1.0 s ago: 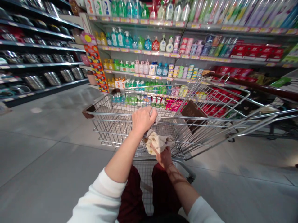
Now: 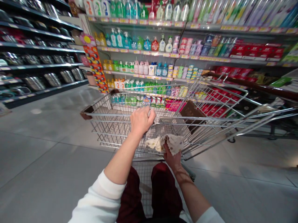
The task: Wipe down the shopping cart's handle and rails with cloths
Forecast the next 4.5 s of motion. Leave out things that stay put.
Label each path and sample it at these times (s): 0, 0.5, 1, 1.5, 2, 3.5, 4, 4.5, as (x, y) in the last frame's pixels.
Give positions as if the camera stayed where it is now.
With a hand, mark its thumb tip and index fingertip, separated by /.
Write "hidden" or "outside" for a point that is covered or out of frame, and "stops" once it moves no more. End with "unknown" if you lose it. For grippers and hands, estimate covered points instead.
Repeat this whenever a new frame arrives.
cream spotted cloth: (166, 144) (198, 132) (175, 144) (191, 139) (193, 138) (188, 145) (224, 127) (193, 146)
right hand: (167, 151)/(163, 143) (185, 137)/(191, 132) (172, 149)/(171, 145) (184, 143)/(186, 134) (180, 142)/(184, 134) (184, 151)/(182, 144) (207, 132)/(213, 124) (185, 154)/(184, 143)

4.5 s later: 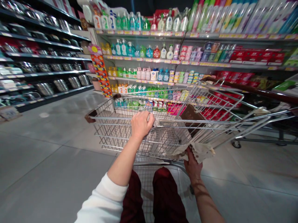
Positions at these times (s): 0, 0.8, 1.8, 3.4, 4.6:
cream spotted cloth: (196, 151) (202, 149) hidden (177, 159) (174, 156)
right hand: (188, 159)/(186, 148) (196, 155)/(197, 148) unknown

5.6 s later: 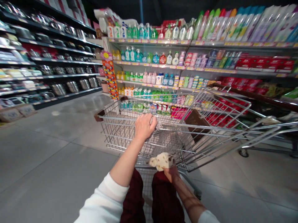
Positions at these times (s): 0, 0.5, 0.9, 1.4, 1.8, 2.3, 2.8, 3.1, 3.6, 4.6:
cream spotted cloth: (162, 161) (164, 155) (233, 68) (174, 107) (163, 116) (155, 126) (156, 132) (155, 131) (156, 129) (156, 125)
grey fluffy cloth: (158, 125) (159, 125) (159, 125) (159, 125) (158, 127) (161, 137) (154, 153) (148, 158) (158, 146) (148, 138)
left hand: (154, 118)/(153, 122) (154, 118)/(153, 121) (155, 117)/(153, 122) (154, 118)/(153, 123) (153, 120)/(152, 123) (168, 147)/(170, 143) (156, 161)/(163, 158) (150, 166)/(155, 164) (165, 153)/(169, 151) (151, 150)/(157, 144)
right hand: (162, 166)/(157, 161) (175, 155)/(170, 146) (237, 66)/(238, 54) (177, 100)/(175, 99) (166, 113)/(163, 113) (159, 124)/(154, 124) (159, 123)/(152, 124) (159, 123)/(152, 123) stops

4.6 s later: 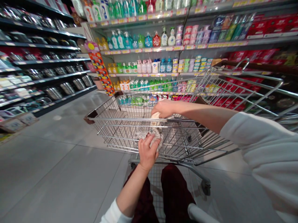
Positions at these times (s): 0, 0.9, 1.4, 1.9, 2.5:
grey fluffy cloth: (149, 136) (145, 148) (143, 140) (143, 149) (129, 133)
left hand: (153, 148)/(159, 141) (147, 151)/(149, 145) (146, 142)/(146, 135) (144, 156)/(148, 148) (139, 135)/(131, 129)

